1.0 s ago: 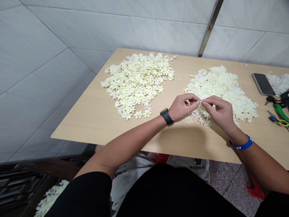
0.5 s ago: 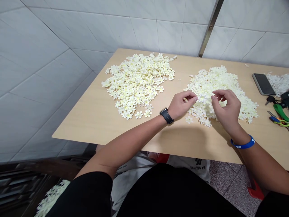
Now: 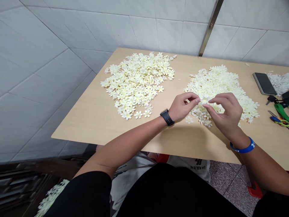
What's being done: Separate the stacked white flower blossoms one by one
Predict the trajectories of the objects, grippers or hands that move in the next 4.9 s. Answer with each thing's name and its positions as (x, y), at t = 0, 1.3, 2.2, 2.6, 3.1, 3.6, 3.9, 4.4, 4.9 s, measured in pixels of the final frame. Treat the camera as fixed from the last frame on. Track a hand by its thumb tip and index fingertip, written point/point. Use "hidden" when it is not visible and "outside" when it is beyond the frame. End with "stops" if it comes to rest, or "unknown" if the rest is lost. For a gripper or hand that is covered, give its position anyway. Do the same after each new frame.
white flower blossom: (202, 101) (202, 102) (193, 98) (193, 98) (201, 102) (201, 105) (198, 96) (198, 100) (197, 99)
left hand: (203, 100)/(199, 103) (204, 102)/(200, 105) (196, 96)/(192, 93) (193, 96)/(193, 95) (203, 103)/(201, 103) (205, 104)/(198, 108) (197, 98)/(199, 100) (190, 104)/(197, 98) (196, 102)/(197, 99)
right hand: (204, 104)/(209, 103) (204, 103)/(202, 105) (208, 100)/(210, 100) (206, 101)/(206, 96) (202, 104)/(206, 97) (201, 105)/(201, 106) (211, 98)/(211, 96) (202, 103)/(203, 104) (208, 99)/(207, 102)

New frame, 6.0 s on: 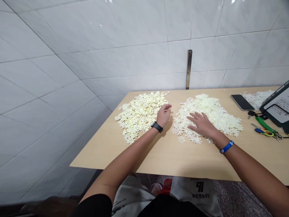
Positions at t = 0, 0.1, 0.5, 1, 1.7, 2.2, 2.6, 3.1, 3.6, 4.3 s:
white flower blossom: hidden hidden hidden hidden hidden hidden hidden (203, 110) (192, 116) (186, 122)
left hand: (168, 109)/(171, 107) (166, 109)/(168, 106) (156, 111)/(158, 111) (156, 110)/(159, 111) (156, 110)/(159, 111) (157, 110)/(160, 111) (158, 111)/(161, 112) (177, 118)/(180, 120) (185, 121)/(185, 117) (184, 122)/(186, 123)
right hand: (188, 126)/(187, 118) (188, 126)/(186, 118) (202, 112)/(198, 108) (200, 114)/(197, 115) (209, 110)/(206, 109) (204, 113)/(203, 112) (205, 112)/(203, 113) (204, 111)/(202, 112) (195, 116)/(193, 115) (187, 124)/(186, 124)

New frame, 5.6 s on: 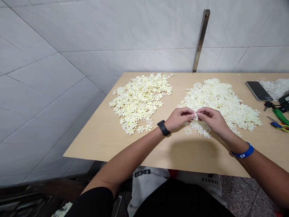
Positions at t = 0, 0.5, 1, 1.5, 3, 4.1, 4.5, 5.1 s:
white flower blossom: (196, 116) (186, 107) hidden hidden hidden hidden hidden hidden
white blossom stack with yellow center: hidden hidden hidden hidden (199, 118) (206, 113) (196, 118) (196, 121)
left hand: (199, 117)/(195, 117) (186, 108)/(186, 108) (157, 99)/(159, 101) (158, 98)/(160, 95) (195, 124)/(201, 122) (188, 115)/(196, 113) (199, 125)/(203, 111) (197, 124)/(198, 121)
right hand: (196, 115)/(196, 115) (204, 109)/(202, 105) (198, 117)/(195, 111) (201, 112)/(197, 106) (200, 118)/(195, 124) (200, 115)/(204, 125) (197, 119)/(191, 123) (196, 120)/(190, 128)

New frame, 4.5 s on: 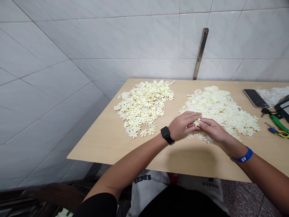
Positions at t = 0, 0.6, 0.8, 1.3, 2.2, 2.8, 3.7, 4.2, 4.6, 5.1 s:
left hand: (200, 129)/(204, 116) (199, 128)/(199, 125) (199, 129)/(199, 124) (198, 127)/(198, 122) (195, 120)/(198, 121) (197, 126)/(196, 124) (195, 123)/(195, 126) (195, 128)/(192, 131) (195, 123)/(195, 127) (196, 125)/(194, 127)
right hand: (198, 123)/(193, 127) (197, 125)/(192, 132) (197, 124)/(192, 131) (199, 121)/(198, 132) (199, 119)/(197, 124) (197, 125)/(195, 128) (198, 124)/(195, 125) (197, 127)/(198, 133) (198, 122)/(197, 125) (197, 123)/(197, 125)

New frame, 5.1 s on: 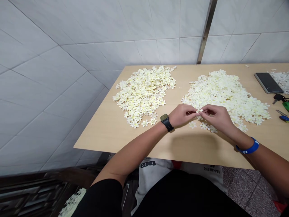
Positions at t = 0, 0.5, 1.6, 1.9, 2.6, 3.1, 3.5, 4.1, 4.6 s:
left hand: (200, 114)/(198, 117) (198, 111)/(198, 117) (200, 117)/(198, 118) (198, 113)/(196, 119) (201, 118)/(197, 120) (202, 110)/(199, 116) (200, 110)/(199, 113) (200, 118)/(193, 122) (199, 111)/(199, 115)
right hand: (201, 112)/(201, 114) (202, 111)/(199, 112) (201, 114)/(200, 116) (200, 113)/(198, 114) (200, 115)/(197, 118) (200, 111)/(201, 111) (202, 111)/(201, 110) (201, 117)/(203, 120) (200, 110)/(202, 111)

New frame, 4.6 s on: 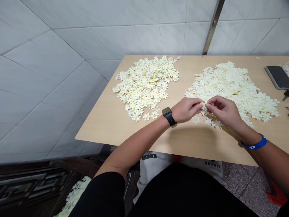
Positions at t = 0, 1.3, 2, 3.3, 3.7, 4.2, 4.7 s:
white blossom stack with yellow center: (205, 105) (211, 108) (209, 106) (207, 107) (213, 103) (209, 101) (209, 101)
left hand: (204, 106)/(203, 111) (210, 107)/(198, 113) (208, 106)/(198, 112) (208, 105)/(197, 112) (199, 94)/(199, 102) (210, 108)/(209, 99) (208, 104)/(204, 105)
right hand: (205, 105)/(207, 106) (209, 107)/(220, 115) (209, 108)/(222, 116) (210, 108)/(221, 116) (215, 103)/(219, 113) (214, 103)/(211, 114) (212, 102)/(210, 113)

